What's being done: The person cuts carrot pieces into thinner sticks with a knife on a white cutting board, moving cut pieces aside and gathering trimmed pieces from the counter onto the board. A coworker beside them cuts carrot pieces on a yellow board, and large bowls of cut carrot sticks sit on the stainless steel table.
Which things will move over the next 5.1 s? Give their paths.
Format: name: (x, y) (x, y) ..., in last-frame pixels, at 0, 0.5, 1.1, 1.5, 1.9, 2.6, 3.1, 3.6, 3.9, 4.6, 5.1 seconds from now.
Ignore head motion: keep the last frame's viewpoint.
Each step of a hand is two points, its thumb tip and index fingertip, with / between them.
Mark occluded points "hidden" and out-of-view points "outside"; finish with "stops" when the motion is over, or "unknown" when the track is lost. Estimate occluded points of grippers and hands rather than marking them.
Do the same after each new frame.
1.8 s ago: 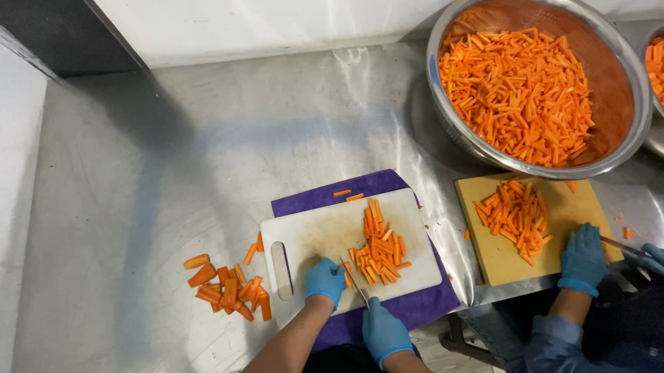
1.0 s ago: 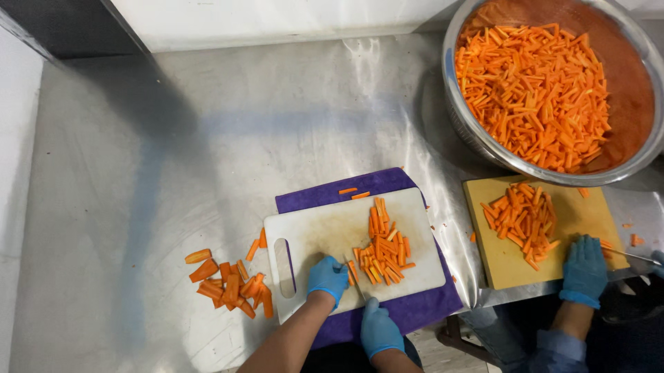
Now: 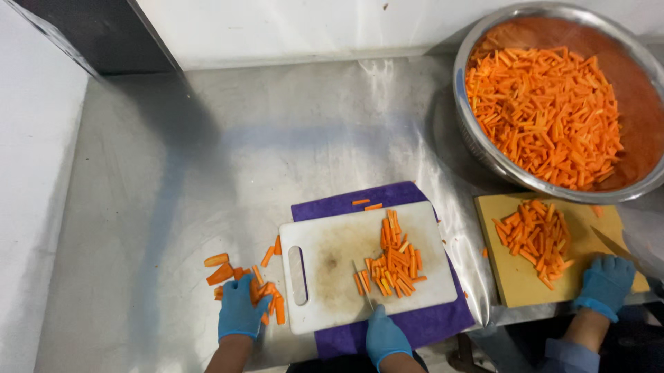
kitchen knife: (365, 290) (386, 281) (373, 296) (370, 295) (355, 299) (386, 291) (376, 293) (377, 295) (377, 296) (372, 291) (370, 297)
carrot piece: hidden (271, 287) (365, 287) (366, 287) (363, 283) hidden hidden hidden hidden hidden hidden
left hand: (270, 295)/(251, 273) (275, 286)/(270, 281) (366, 277)/(360, 278) (365, 274)/(360, 277) (261, 285)/(243, 279) (257, 278)/(250, 269) (367, 278)/(359, 280) stops
right hand: (372, 312)/(378, 308) (389, 304)/(397, 299) (374, 320)/(381, 316) (433, 287)/(442, 284) (370, 315)/(376, 303) (386, 307)/(395, 305) (379, 311)/(387, 312) (383, 319)/(391, 319) (384, 319)/(393, 321) (379, 309)/(387, 305) (375, 316)/(384, 317)

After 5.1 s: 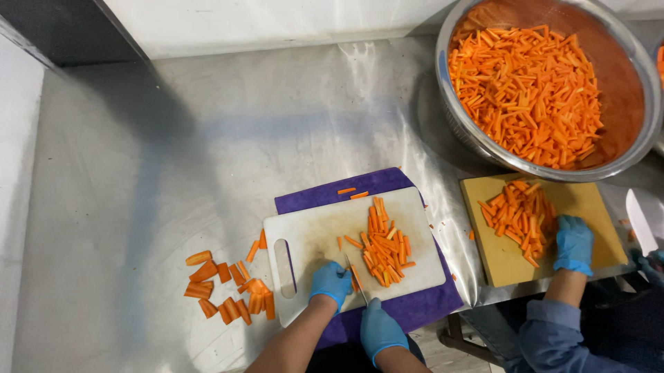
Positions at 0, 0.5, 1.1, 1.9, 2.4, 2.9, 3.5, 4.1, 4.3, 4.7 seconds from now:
kitchen knife: (359, 285) (348, 297) (369, 269) (369, 269) (367, 283) (364, 288) (370, 287) (366, 286) (372, 280) (372, 280)
carrot piece: hidden hidden hidden (295, 262) (356, 276) (358, 275) (363, 277) (363, 272) hidden hidden
left hand: (353, 267)/(349, 271) (238, 262)/(225, 244) (222, 267)/(215, 267) (298, 263)/(296, 249) (356, 266)/(353, 259) (354, 266)/(354, 261) (352, 269)/(349, 266) (256, 271)/(240, 242) (251, 274)/(240, 245) (256, 263)/(244, 245)
right hand: (365, 304)/(373, 304) (361, 313)/(367, 304) (375, 285)/(382, 280) (375, 285)/(383, 286) (372, 303)/(381, 303) (370, 310)/(379, 310) (382, 305)/(386, 301) (375, 302)/(380, 293) (380, 295)/(388, 293) (380, 295)/(389, 295)

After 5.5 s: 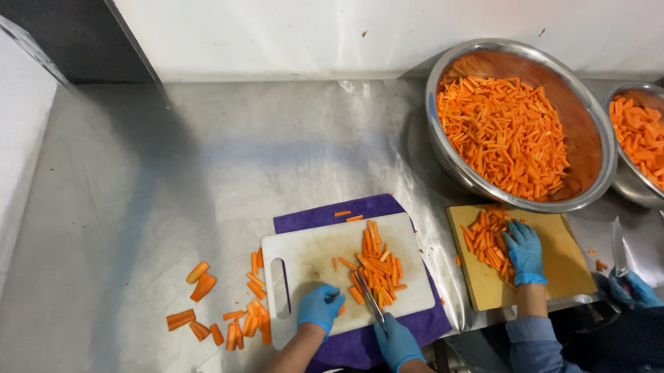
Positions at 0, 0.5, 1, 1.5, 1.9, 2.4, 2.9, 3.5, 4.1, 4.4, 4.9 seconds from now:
kitchen knife: (371, 298) (353, 310) (353, 308) (350, 303) (343, 302) (363, 299) (347, 308) (342, 303) (338, 304) (355, 299) (348, 301)
carrot piece: (340, 308) (340, 296) (343, 297) (345, 294) (342, 294) hidden hidden hidden hidden hidden hidden
wide carrot slab: (203, 287) (203, 287) (203, 287) (203, 287) (201, 288) (303, 292) (335, 295) stops
left hand: (346, 287)/(340, 282) (335, 297)/(332, 276) (331, 297)/(328, 273) (324, 303)/(326, 284) (211, 291)/(191, 271) (304, 287)/(298, 283) (337, 291)/(329, 292) (333, 289)/(325, 292) (328, 291)/(323, 291) (332, 300)/(336, 291) (338, 290)/(334, 289)
right hand: (371, 319)/(378, 314) (361, 334)/(368, 331) (371, 332)/(372, 325) (360, 329)/(367, 325) (356, 330)/(359, 322) (369, 319)/(374, 315) (353, 333)/(360, 331) (352, 329)/(356, 322) (351, 334)/(353, 328) (362, 319)/(366, 315) (350, 324)/(358, 323)

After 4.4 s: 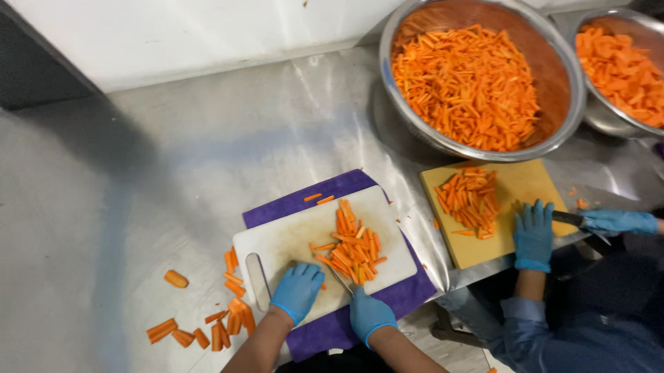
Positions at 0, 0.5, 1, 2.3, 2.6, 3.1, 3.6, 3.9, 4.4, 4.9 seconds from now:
kitchen knife: (341, 279) (335, 282) (330, 289) (343, 272) (332, 290) (333, 295) (333, 292) (343, 281) (340, 280) (337, 288)
carrot piece: hidden hidden hidden (317, 279) (325, 279) (326, 282) (332, 277) hidden hidden hidden
carrot piece: hidden hidden hidden hidden hidden hidden hidden (237, 290) (301, 284) (323, 276)
left hand: (317, 283)/(320, 274) (323, 273)/(320, 272) (322, 273)/(324, 274) (320, 276)/(313, 276) (322, 275)/(322, 275) (323, 276)/(321, 276) (248, 289)/(253, 273) (240, 294)/(240, 283) (302, 282)/(297, 282) (324, 275)/(322, 280)
right hand: (350, 297)/(355, 293) (339, 303)/(348, 301) (345, 312)/(348, 310) (351, 289)/(359, 289) (341, 311)/(349, 309) (342, 315)/(349, 312) (343, 315)/(350, 308) (353, 298)/(361, 296) (351, 295)/(358, 293) (352, 304)/(356, 302)

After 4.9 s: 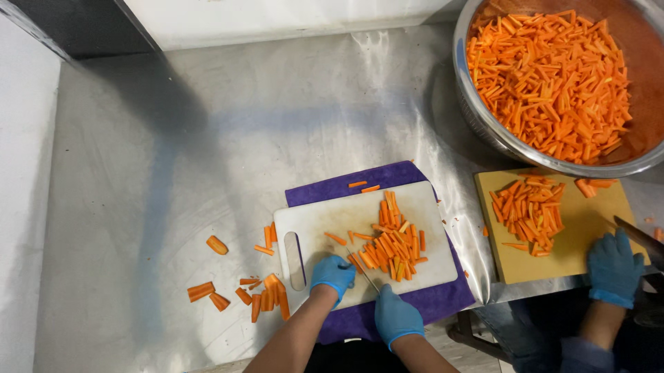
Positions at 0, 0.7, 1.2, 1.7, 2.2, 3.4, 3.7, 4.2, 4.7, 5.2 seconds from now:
kitchen knife: (367, 278) (367, 268) (379, 263) (378, 272) (301, 260) (342, 259) (366, 274) (371, 284) (374, 280) (377, 279)
narrow carrot piece: hidden hidden (296, 263) (296, 263) (296, 263) (338, 267) (348, 268) (351, 266) (352, 265) (353, 260)
tapered carrot piece: hidden hidden (275, 227) (274, 235) hidden (274, 257) (274, 257) (274, 257) (274, 257) (281, 255)
left hand: (357, 263)/(354, 267) (273, 246)/(279, 234) (347, 248)/(343, 241) (276, 237)/(279, 220) (273, 238)/(274, 235) (315, 260)/(311, 250) (344, 256)/(343, 248) (343, 257)/(346, 248) (340, 250)/(343, 241) (284, 259)/(281, 239)
right hand: (381, 296)/(385, 295) (373, 287)/(375, 280) (380, 279)/(388, 278) (384, 291)/(393, 291) (310, 272)/(315, 262) (349, 275)/(360, 266) (372, 295)/(380, 292) (382, 303)/(389, 300) (388, 302)/(395, 297) (391, 299)/(397, 294)

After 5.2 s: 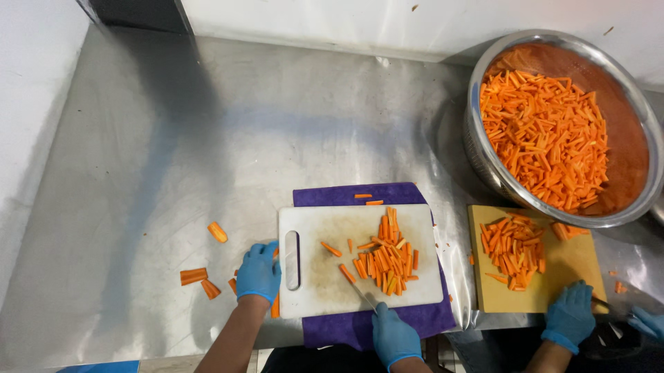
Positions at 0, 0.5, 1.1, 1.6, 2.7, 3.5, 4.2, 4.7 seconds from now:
kitchen knife: (362, 293) (359, 285) (336, 271) (364, 262) (372, 285) (363, 294) (366, 295) (363, 288)
tapered carrot piece: (275, 254) hidden hidden hidden (346, 303) (347, 272) stops
left hand: (278, 259)/(277, 238) (273, 256)/(274, 251) (272, 254)/(274, 250) (275, 261)/(278, 257) (358, 276)/(353, 265) (347, 284)/(347, 277) (338, 291)/(346, 280) (338, 287)/(347, 275)
right hand: (373, 314)/(379, 310) (368, 308)/(376, 306) (349, 289)/(356, 287) (368, 281)/(378, 281) (370, 300)/(379, 298) (370, 316)/(376, 315) (377, 315)/(384, 315) (374, 308)/(377, 303)

